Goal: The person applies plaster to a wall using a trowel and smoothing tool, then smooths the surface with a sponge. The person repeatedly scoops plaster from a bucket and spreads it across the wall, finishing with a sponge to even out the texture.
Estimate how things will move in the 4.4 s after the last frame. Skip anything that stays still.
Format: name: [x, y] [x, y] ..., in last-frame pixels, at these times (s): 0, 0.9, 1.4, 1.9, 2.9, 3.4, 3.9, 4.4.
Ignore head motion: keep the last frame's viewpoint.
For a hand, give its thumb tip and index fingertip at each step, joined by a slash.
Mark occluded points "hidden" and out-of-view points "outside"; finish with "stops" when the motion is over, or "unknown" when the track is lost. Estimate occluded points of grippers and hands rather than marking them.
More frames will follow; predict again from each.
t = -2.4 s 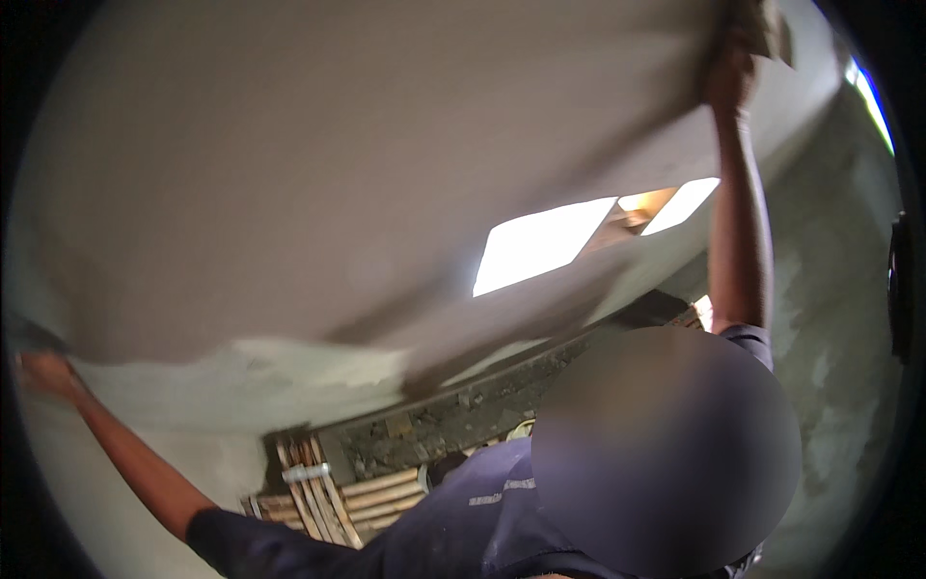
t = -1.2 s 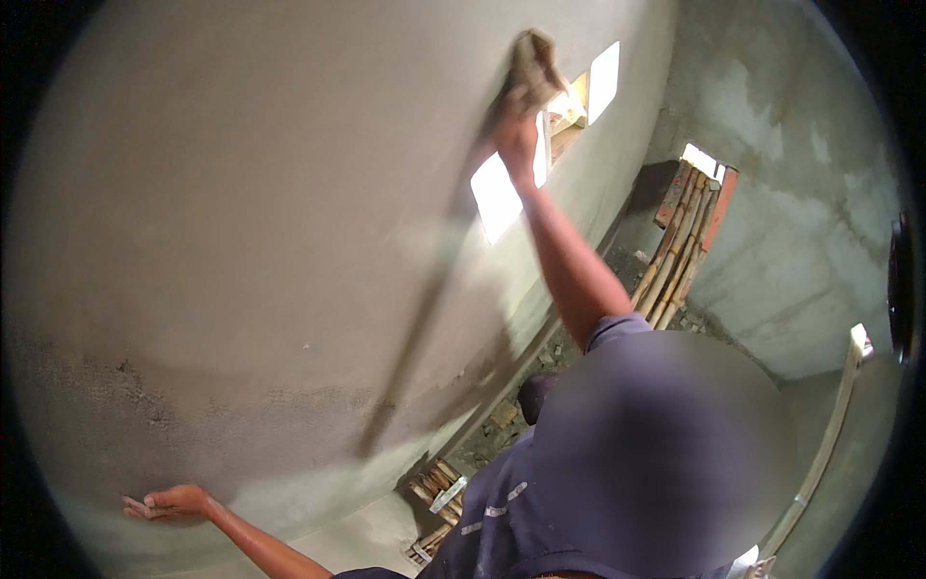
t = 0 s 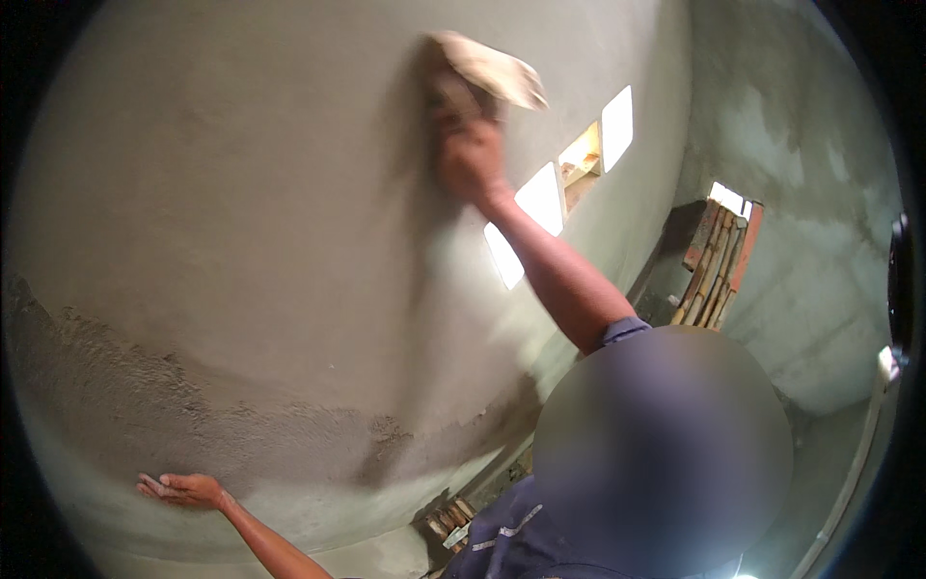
folded tan smoothing pad: [486, 69] [505, 4] outside outside [224, 107] outside [339, 10] [268, 233]
right hand: [420, 160]/[420, 149] [456, 57]/[450, 45] [376, 40]/[361, 18] [291, 78]/[277, 59] [262, 158]/[234, 148] [310, 19]/outside [349, 65]/[313, 47] [281, 277]/[249, 272]

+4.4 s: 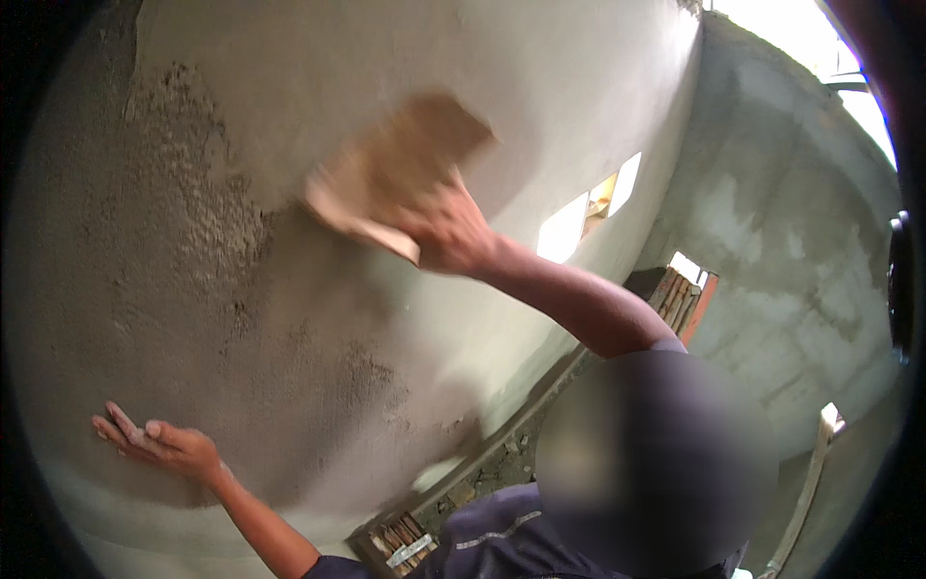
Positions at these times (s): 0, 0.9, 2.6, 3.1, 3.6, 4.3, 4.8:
folded tan smoothing pad: [398, 166] [476, 206] [542, 296] [597, 278] [542, 326] [548, 317] [578, 279]
left hand: [153, 428]/[109, 402] [144, 421]/[101, 393] [114, 406]/[77, 397] unknown
right hand: [388, 214]/[361, 196] [463, 250]/[465, 223] [513, 307]/[516, 294] [581, 280]/[587, 272] [543, 335]/[539, 329] [527, 329]/[530, 309] [566, 290]/[572, 279]

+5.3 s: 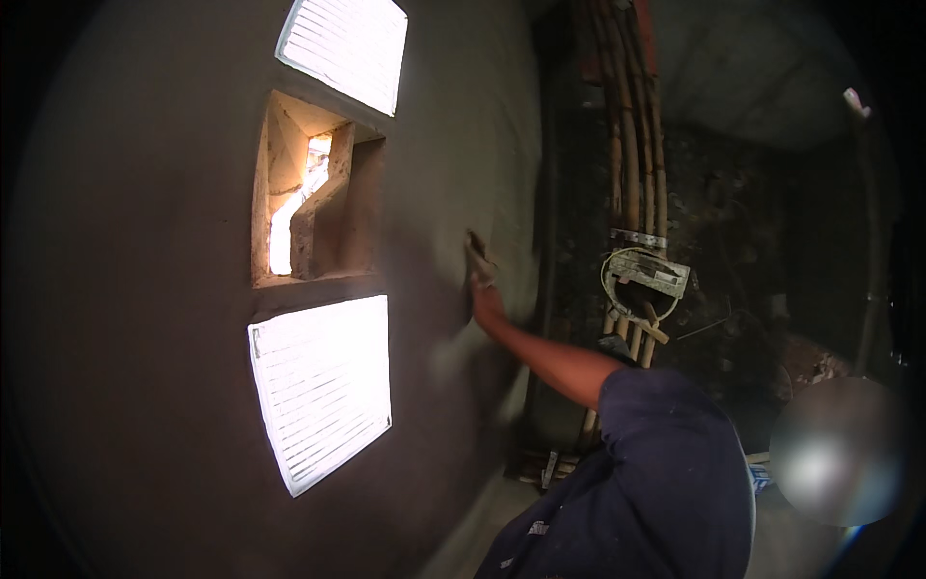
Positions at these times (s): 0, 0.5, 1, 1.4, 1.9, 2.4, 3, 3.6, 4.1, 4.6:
folded tan smoothing pad: [479, 258] [489, 260] [470, 248] [447, 289] [382, 468] [421, 479] [469, 435] [482, 364] [487, 214] [491, 311]
right hand: [470, 265]/[465, 248] [477, 262]/[480, 261] [445, 288]/[447, 283] [424, 339]/[421, 324] [391, 492]/[376, 474] [423, 502]/[408, 491] [467, 448]/[468, 439] [477, 385]/[481, 372] [476, 252]/[480, 241] [478, 336]/[477, 338]

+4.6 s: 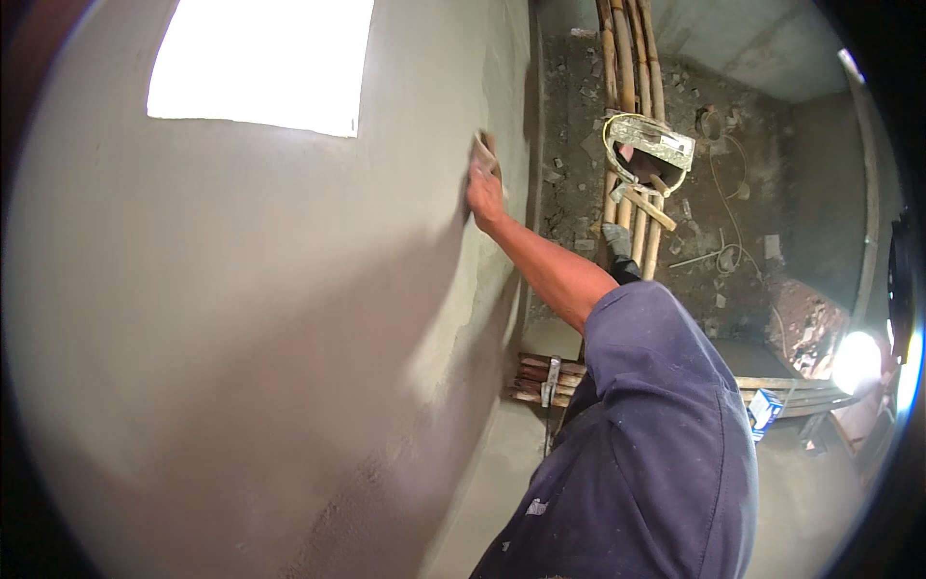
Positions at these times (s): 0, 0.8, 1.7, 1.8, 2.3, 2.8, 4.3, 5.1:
folded tan smoothing pad: [485, 152] [465, 300] [430, 329] [398, 399] [294, 406] [588, 292] [549, 270] [557, 310]
right hand: [472, 177]/[468, 190] [446, 329]/[449, 323] [411, 368]/[418, 369] [400, 442]/[401, 422] [348, 429]/[307, 439] [589, 292]/[582, 295] [607, 204]/[596, 214] [624, 151]/[630, 143]

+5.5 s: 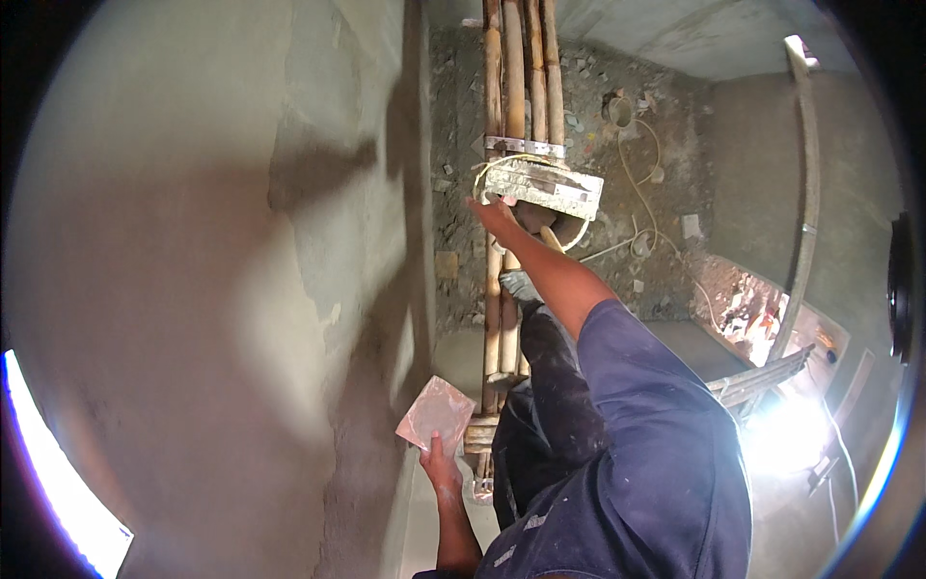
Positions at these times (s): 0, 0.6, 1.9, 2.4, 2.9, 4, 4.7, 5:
folded tan smoothing pad: [435, 414] [429, 410] [419, 428] [420, 427] [454, 389] [458, 322] [443, 324] [361, 113]
plaster bucket with cord handle: [535, 211] [541, 211] [585, 185] [592, 176] [575, 163] [577, 138] stops
plaster-caked rectangular trowel: [544, 187] [544, 187] [595, 146] [598, 134] [575, 133] [563, 110] stops
left hand: [435, 432]/[433, 424] [426, 429]/[426, 420] [418, 447]/[417, 436] [417, 445]/[416, 436] [454, 409]/[450, 398] [460, 352]/[456, 338] [430, 349]/[432, 328] [448, 404]/[457, 391]
right hand: [467, 202]/[490, 193] [503, 200]/[504, 210] [616, 138]/[601, 154] [614, 114]/[597, 132] [585, 137]/[579, 151] [546, 195]/[542, 194] [449, 295]/[434, 300] [359, 105]/[364, 112]

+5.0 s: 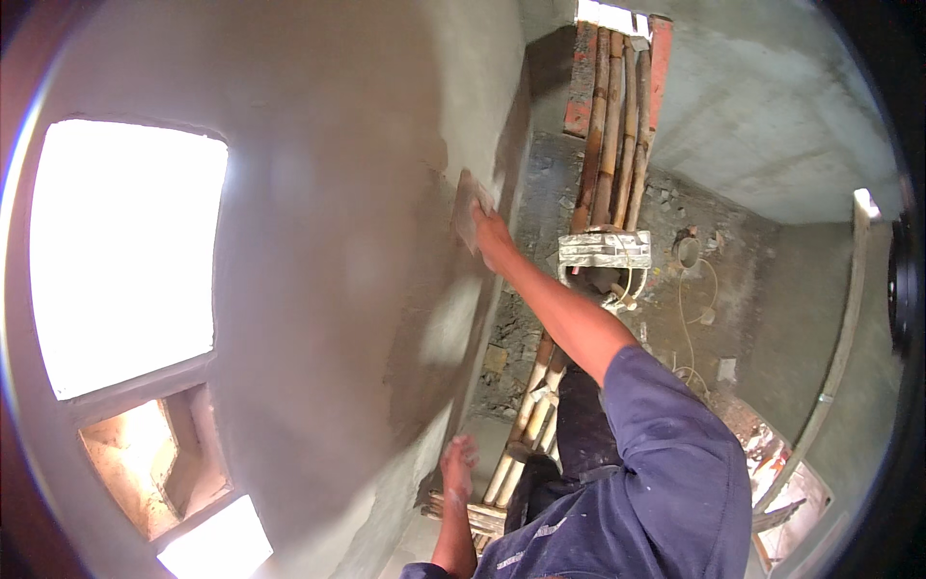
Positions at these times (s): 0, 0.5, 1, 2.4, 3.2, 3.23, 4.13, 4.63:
folded tan smoothing pad: [470, 208] [439, 183] [441, 129] [422, 137] [417, 135] [411, 152] [420, 126] [417, 146]
left hand: [456, 440]/[466, 435] [480, 477]/[489, 477] [478, 480]/[487, 478] [475, 467]/[483, 467] [439, 485]/[442, 484] [441, 491]/[445, 490] [463, 483]/[468, 483] [469, 480]/[475, 482]
right hand: [472, 204]/[472, 207] [424, 180]/[427, 174] [425, 124]/[423, 130] [403, 162]/[407, 149] [396, 162]/[411, 138] [395, 178]/[412, 149] [415, 155]/[420, 139] [411, 163]/[410, 144]

